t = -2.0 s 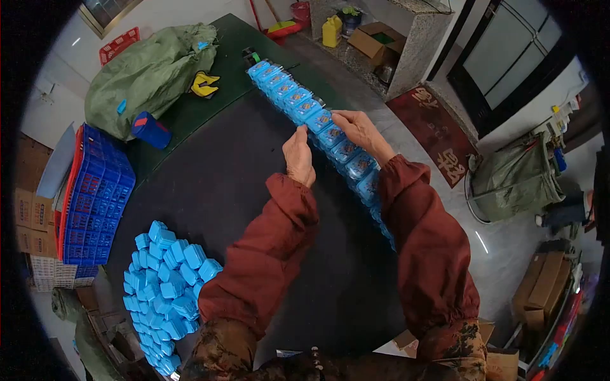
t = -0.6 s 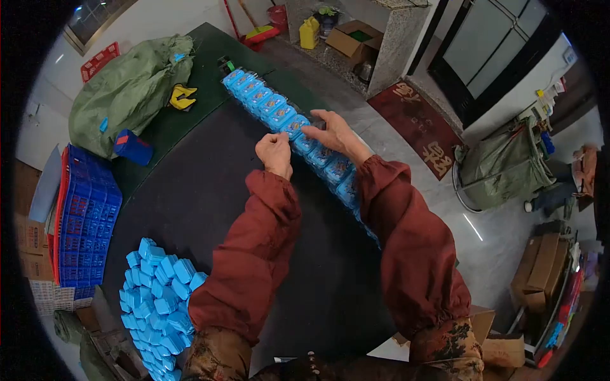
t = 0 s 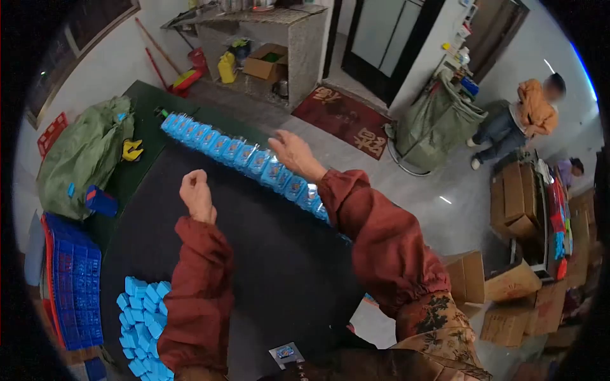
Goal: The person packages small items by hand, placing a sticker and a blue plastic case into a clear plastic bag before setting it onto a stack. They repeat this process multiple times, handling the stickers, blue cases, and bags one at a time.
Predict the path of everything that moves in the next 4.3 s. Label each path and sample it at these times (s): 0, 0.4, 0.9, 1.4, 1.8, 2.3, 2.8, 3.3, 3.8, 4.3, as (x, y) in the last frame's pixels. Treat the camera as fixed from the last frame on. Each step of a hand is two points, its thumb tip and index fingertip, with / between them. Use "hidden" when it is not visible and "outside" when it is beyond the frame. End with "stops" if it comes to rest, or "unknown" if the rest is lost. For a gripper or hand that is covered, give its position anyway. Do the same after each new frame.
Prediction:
stack of clear printed bags: (286, 355) (286, 355) (286, 355) (286, 355) (285, 359) (288, 363) (285, 368) (286, 374) outside outside
clear bag with printed label: hidden hidden hidden hidden hidden hidden hidden (285, 344) (288, 363) outside
left hand: (200, 171)/(200, 171) (204, 235)/(191, 222) (212, 371)/(195, 359) outside outside (288, 368)/(281, 366) (288, 366)/(281, 367) (289, 367)/(280, 363) (274, 374)/(267, 368) outside
right hand: (269, 141)/(276, 136) (296, 174)/(309, 136) (299, 356)/(279, 350) (314, 361)/(297, 353) (296, 360)/(282, 351) (289, 353)/(288, 345) (287, 352)/(294, 340) (291, 346)/(287, 337) (295, 363)/(292, 360) outside

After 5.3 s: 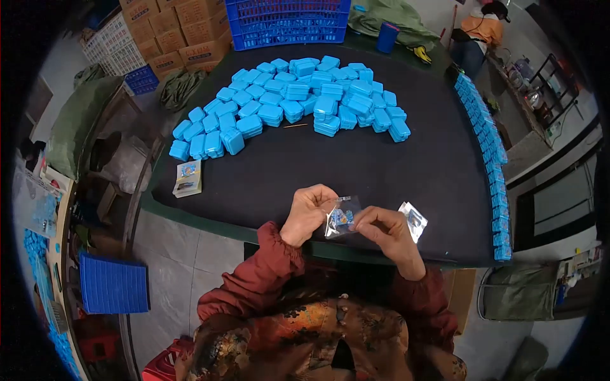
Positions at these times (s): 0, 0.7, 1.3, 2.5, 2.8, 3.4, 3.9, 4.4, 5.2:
clear bag with printed label: (342, 217) (393, 197) (385, 189) (384, 200) (387, 183) (359, 184) (355, 186) (351, 186) (489, 195)
blue plastic case: (325, 107) (328, 105) (349, 191) (366, 201) (363, 194) (355, 187) (352, 188) (350, 186) (488, 195)
left hand: (340, 203)/(340, 201) (331, 117)/(321, 94) (351, 210)/(347, 179) (366, 217)/(374, 188) (362, 207)/(364, 180) (351, 202)/(357, 172) (349, 200)/(355, 164) (349, 200)/(351, 179) (357, 240)/(361, 211)
right hand: (360, 227)/(360, 232) (416, 202)/(407, 205) (409, 192)/(401, 194) (384, 215)/(387, 208) (380, 201)/(405, 177) (351, 204)/(374, 167) (347, 208)/(362, 175) (349, 211)/(366, 176) (479, 201)/(504, 181)

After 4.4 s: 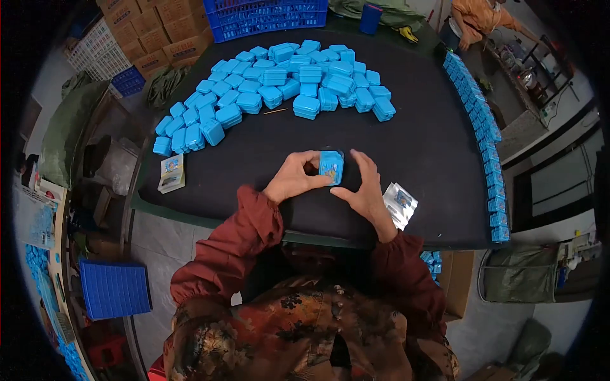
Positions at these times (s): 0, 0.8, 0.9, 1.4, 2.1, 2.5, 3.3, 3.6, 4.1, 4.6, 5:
clear bag with printed label: (332, 168) (481, 173) (498, 163) (496, 139) (497, 147) stops
blue plastic case: (331, 168) (480, 172) (498, 163) (496, 139) (497, 147) stops
clear bag with printed label: hidden hidden hidden hidden hidden hidden (397, 200) (398, 202) (400, 198) (411, 191) (415, 198)
left hand: (331, 183)/(331, 161) (341, 224)/(342, 193) (335, 226)/(335, 200) (331, 221)/(334, 204) (332, 221)/(335, 203) (348, 215)/(352, 195) (387, 232)/(392, 217) (385, 232)/(391, 216) (384, 232)/(390, 218) (405, 187)/(406, 193) (398, 196)/(390, 201)
right hand: (333, 194)/(348, 156) (472, 179)/(498, 158) (490, 170)/(514, 159) (490, 145)/(508, 143) (401, 207)/(412, 202) (399, 205)/(411, 202) (401, 199)/(409, 200) (406, 202)/(408, 201) (414, 199)/(415, 198) (426, 186)/(431, 184) (427, 195)/(425, 205)

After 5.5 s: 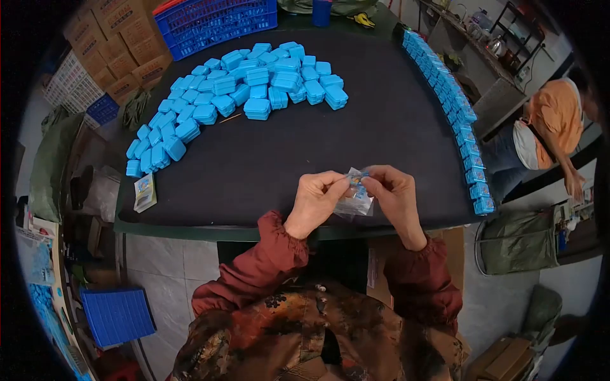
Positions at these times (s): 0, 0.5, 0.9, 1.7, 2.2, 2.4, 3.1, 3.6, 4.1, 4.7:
clear bag with printed label: (356, 189) (319, 185) (300, 191) (300, 202) (292, 201) (295, 201) (309, 190) (297, 176) (307, 183) (310, 189)
blue plastic case: (174, 148) (174, 148) (174, 148) (174, 148) (174, 148) (174, 148) (174, 145) (243, 182) (268, 187) (279, 197)
left hand: (351, 181)/(350, 188) (300, 185)/(305, 190) (280, 181)/(285, 178) (296, 195)/(290, 192) (290, 199)/(291, 194) (289, 184)/(286, 186) (174, 151)/(169, 141) (230, 180)/(234, 164) (251, 182)/(262, 176) (269, 193)/(269, 185)
right hand: (366, 178)/(365, 181) (343, 169)/(340, 166) (318, 193)/(317, 192) (311, 208)/(313, 208) (303, 200)/(305, 197) (309, 202)/(308, 200) (324, 190)/(323, 193) (319, 179)/(316, 180) (323, 192)/(320, 190) (325, 199)/(323, 199)

